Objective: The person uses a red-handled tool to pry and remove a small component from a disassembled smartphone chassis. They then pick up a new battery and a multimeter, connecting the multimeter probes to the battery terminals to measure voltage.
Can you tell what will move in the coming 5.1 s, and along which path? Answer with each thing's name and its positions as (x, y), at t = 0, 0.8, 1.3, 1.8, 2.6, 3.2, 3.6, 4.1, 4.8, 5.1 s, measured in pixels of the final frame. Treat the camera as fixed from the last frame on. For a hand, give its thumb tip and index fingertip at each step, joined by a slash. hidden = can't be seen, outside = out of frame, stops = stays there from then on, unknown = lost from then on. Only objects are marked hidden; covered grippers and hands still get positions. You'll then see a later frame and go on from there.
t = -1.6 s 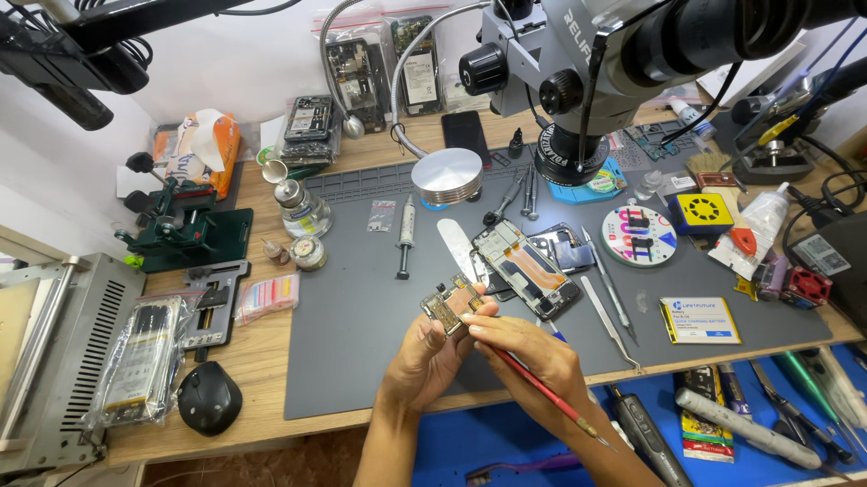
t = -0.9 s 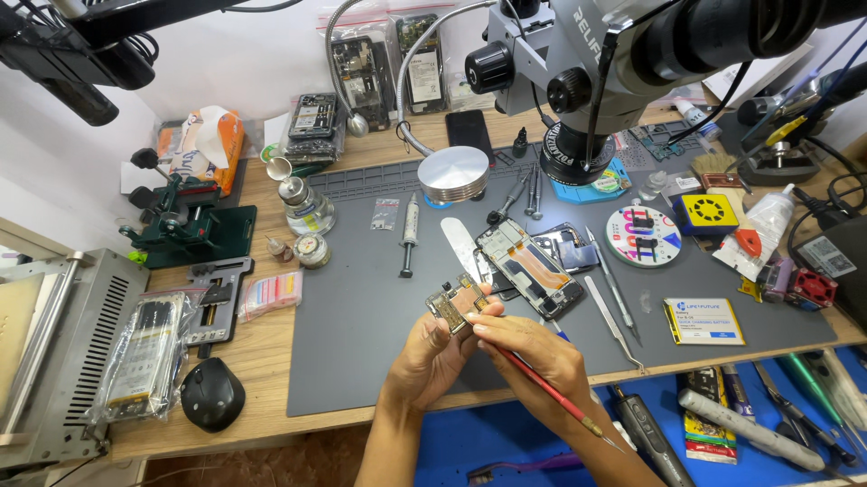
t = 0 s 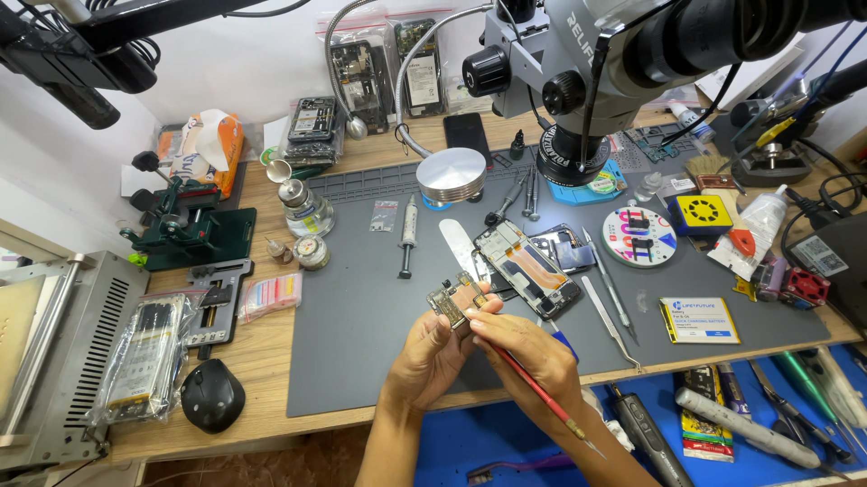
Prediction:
small phone motherboard: (457, 300) (455, 297) (372, 288) (396, 301) (421, 293) (433, 292) (436, 294) (441, 293) (432, 291) (431, 292)
red-handled pry tool: (532, 386) (521, 382) (513, 341) (425, 324) (459, 304) (460, 291) (464, 290) (468, 291) stops
left hand: (444, 319)/(484, 287) (446, 314)/(479, 281) (361, 320)/(396, 264) (390, 331)/(420, 280) (423, 317)/(447, 291) (443, 313)/(459, 292) (443, 314)/(459, 287) (448, 314)/(466, 301) (428, 306)/(459, 294) (431, 305)/(460, 285)
right hand: (481, 342)/(474, 327) (476, 338)/(470, 321) (508, 343)/(503, 326) (446, 324)/(444, 322) (445, 308)/(437, 296) (450, 298)/(455, 302) (447, 303)/(454, 303) (457, 302)/(465, 306) (444, 304)/(441, 292) (445, 307)/(444, 299)

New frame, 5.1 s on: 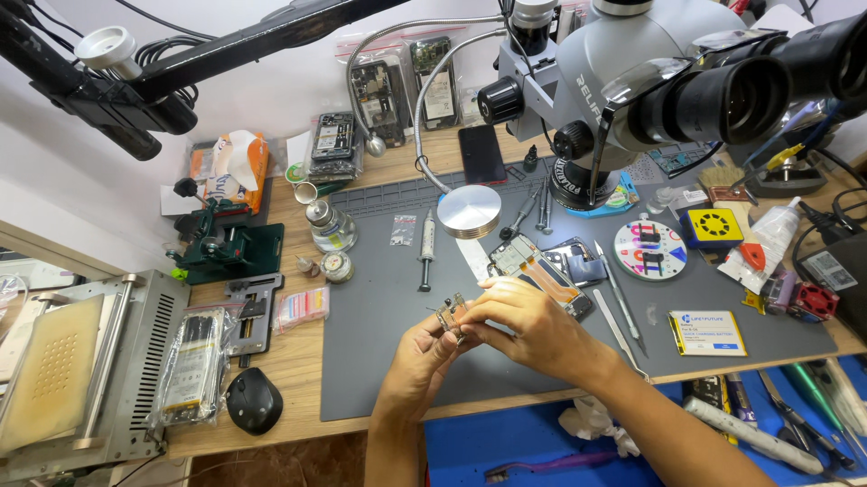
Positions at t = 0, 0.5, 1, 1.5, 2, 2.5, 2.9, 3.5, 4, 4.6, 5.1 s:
small phone motherboard: (452, 317) (456, 317) (450, 321) (427, 312) (439, 361) (452, 358) (516, 313) (550, 290) (556, 281) stops
yellow-edged phone battery: (707, 333) (707, 333) (707, 333) (707, 333) (707, 333) (709, 334) (709, 334) (710, 316) (740, 289) outside outside
blue battery tester board with cable: hidden hidden hidden hidden hidden hidden hidden hidden hidden (792, 194) (814, 215)
left hand: (453, 333)/(479, 307) (464, 336)/(482, 316) (445, 338)/(476, 325) (441, 336)/(419, 294) (451, 384)/(431, 339) (457, 381)/(427, 317) (519, 337)/(490, 275) (558, 315)/(535, 256) (710, 201)/(697, 169) (786, 202)/(788, 188) (794, 220)/(798, 209)
right hand: (466, 332)/(465, 324) (463, 327)/(474, 326) (466, 331)/(462, 321) (508, 341)/(541, 360) (672, 316)/(664, 296) (699, 353)/(704, 318) (699, 336)/(708, 336) (706, 312)/(704, 303) (745, 280)/(726, 269) (824, 301)/(805, 300) (845, 303)/(810, 302)

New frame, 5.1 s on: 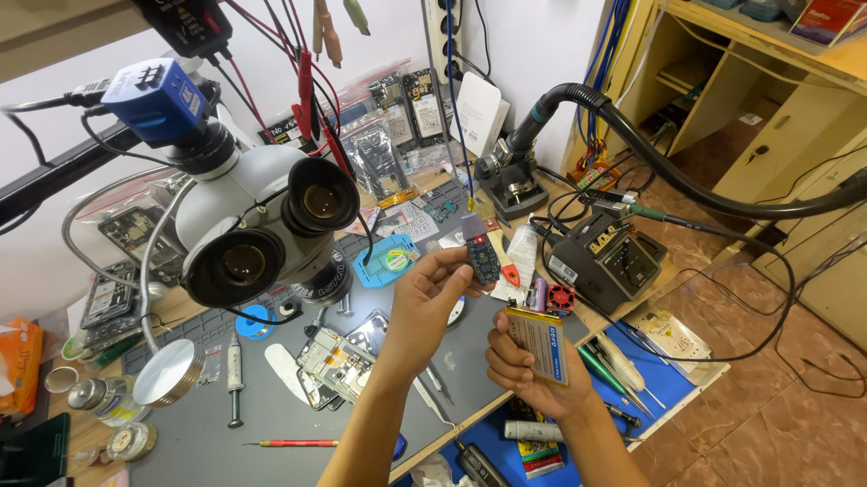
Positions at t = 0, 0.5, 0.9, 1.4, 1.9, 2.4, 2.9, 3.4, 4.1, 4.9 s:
yellow-edged phone battery: (538, 346) (542, 349) (512, 342) (493, 331) (476, 321) (470, 321) (471, 323) (471, 323) (460, 334) (326, 396)
blue battery tester board with cable: (482, 258) (490, 262) (476, 269) (456, 273) (449, 276) (447, 277) (455, 277) (453, 282) (437, 284) (388, 257)
left hand: (467, 269)/(474, 255) (469, 266)/(484, 252) (470, 282)/(477, 264) (451, 295)/(452, 256) (440, 297)/(441, 254) (437, 296)/(439, 252) (444, 305)/(449, 263) (441, 306)/(450, 276) (440, 296)/(440, 295) (336, 353)/(343, 322)
right hand: (526, 322)/(502, 331) (524, 324)/(505, 331) (521, 313)/(510, 314) (495, 290)/(482, 303) (462, 303)/(463, 290) (456, 299)/(458, 294) (459, 303)/(459, 292) (456, 300)/(463, 297) (460, 303)/(449, 288) (401, 334)/(387, 300)

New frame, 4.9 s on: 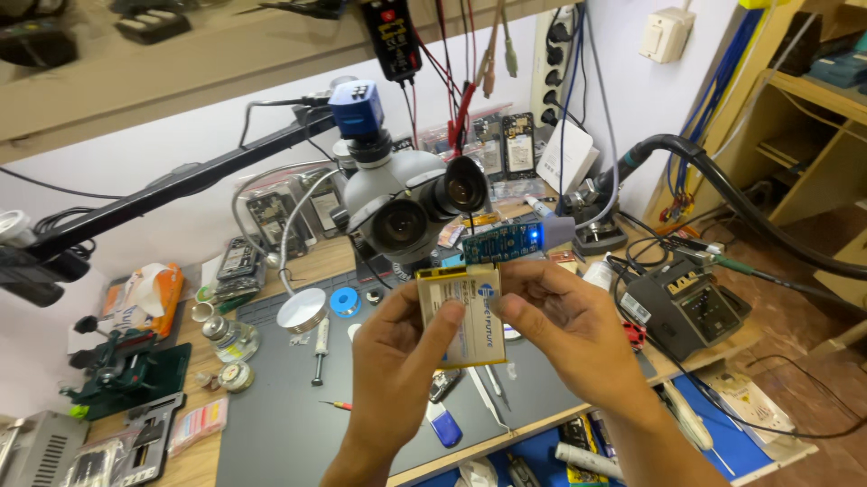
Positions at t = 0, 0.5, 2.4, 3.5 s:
yellow-edged phone battery: (462, 317) (277, 217) hidden (235, 199)
blue battery tester board with cable: (503, 242) (334, 141) hidden (291, 69)
left hand: (453, 306)/(457, 288) (252, 193)/(285, 168) (213, 62)/(201, 77) (265, 172)/(296, 176)
right hand: (503, 303)/(492, 279) (403, 155)/(398, 122) (287, 33)/(304, 23) (358, 51)/(333, 44)

